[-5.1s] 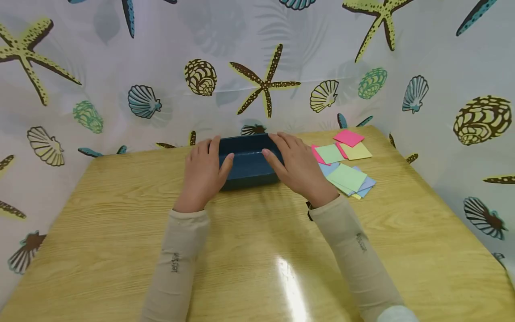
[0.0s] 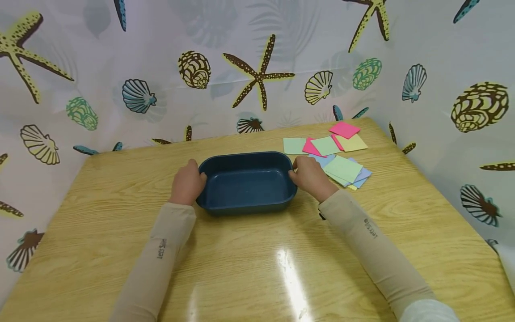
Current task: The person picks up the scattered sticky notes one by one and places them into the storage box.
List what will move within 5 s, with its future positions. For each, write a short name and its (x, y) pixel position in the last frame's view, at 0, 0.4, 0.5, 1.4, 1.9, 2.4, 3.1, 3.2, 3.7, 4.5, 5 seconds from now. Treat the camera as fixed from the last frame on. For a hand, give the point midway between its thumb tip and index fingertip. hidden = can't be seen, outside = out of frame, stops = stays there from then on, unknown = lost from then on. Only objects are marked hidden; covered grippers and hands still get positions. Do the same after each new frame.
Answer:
light green sticky note: (344, 169) (344, 169) (344, 169) (344, 169) (343, 168) (343, 167) (337, 155) (328, 145) (254, 157) (222, 186) (223, 192)
right hand: (292, 170) (293, 169) (293, 170) (324, 150) (340, 166) (339, 163) (335, 144) (326, 136) (257, 145) (227, 174) (230, 183)

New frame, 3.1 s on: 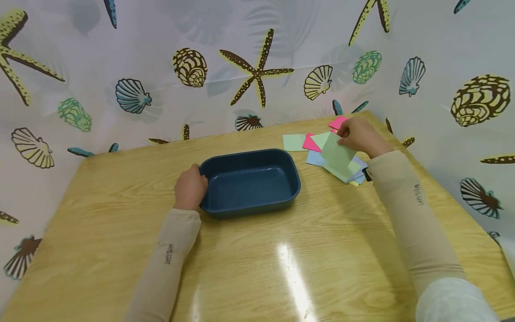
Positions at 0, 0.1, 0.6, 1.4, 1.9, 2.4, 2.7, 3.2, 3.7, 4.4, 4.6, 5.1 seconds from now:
light green sticky note: (339, 152) (329, 143) (252, 158) (220, 186) (221, 192) stops
right hand: (336, 141) (327, 133) (257, 144) (227, 174) (230, 182) (231, 185) (231, 184) (230, 184) (251, 153) unknown

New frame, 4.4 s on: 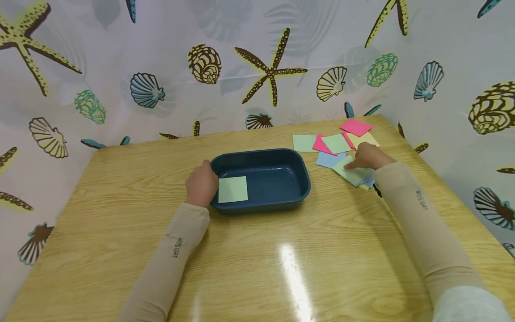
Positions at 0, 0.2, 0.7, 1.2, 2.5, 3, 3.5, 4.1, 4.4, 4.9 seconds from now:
light green sticky note: (352, 170) (352, 170) (351, 168) (352, 166) (251, 168) (234, 180) (230, 185) (232, 189) stops

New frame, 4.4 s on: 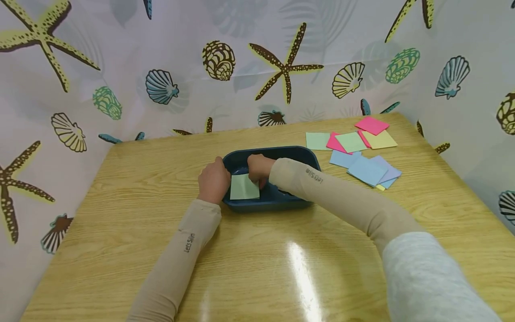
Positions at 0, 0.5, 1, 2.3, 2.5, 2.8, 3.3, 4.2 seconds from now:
right hand: (253, 175) (253, 177) (253, 172) (353, 138) (352, 139) (350, 139) (349, 144) (354, 141)

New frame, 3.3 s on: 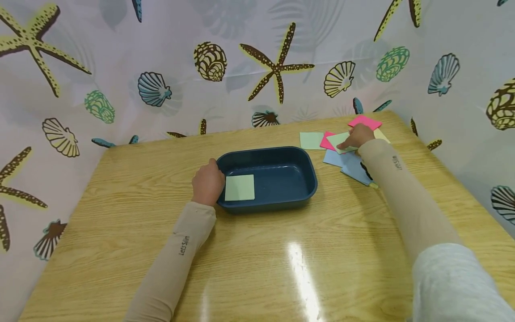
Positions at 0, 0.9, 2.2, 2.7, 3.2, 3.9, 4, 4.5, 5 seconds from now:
light green sticky note: (342, 142) (341, 141) (276, 134) (251, 164) (241, 175) (238, 182) (238, 183) stops
right hand: (342, 142) (347, 139) (284, 125) (258, 154) (248, 164) (247, 171) stops

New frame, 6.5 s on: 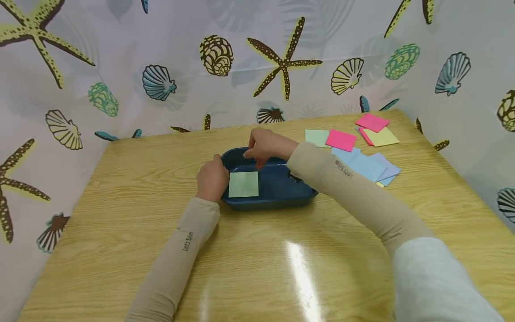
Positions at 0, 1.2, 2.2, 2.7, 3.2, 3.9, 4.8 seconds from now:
bright pink sticky note: (340, 140) (341, 141) (342, 140) (335, 125) (302, 116) (262, 164) (243, 181)
right hand: (251, 157) (337, 133) (340, 130) (334, 114) (309, 108) (268, 154) (251, 169)

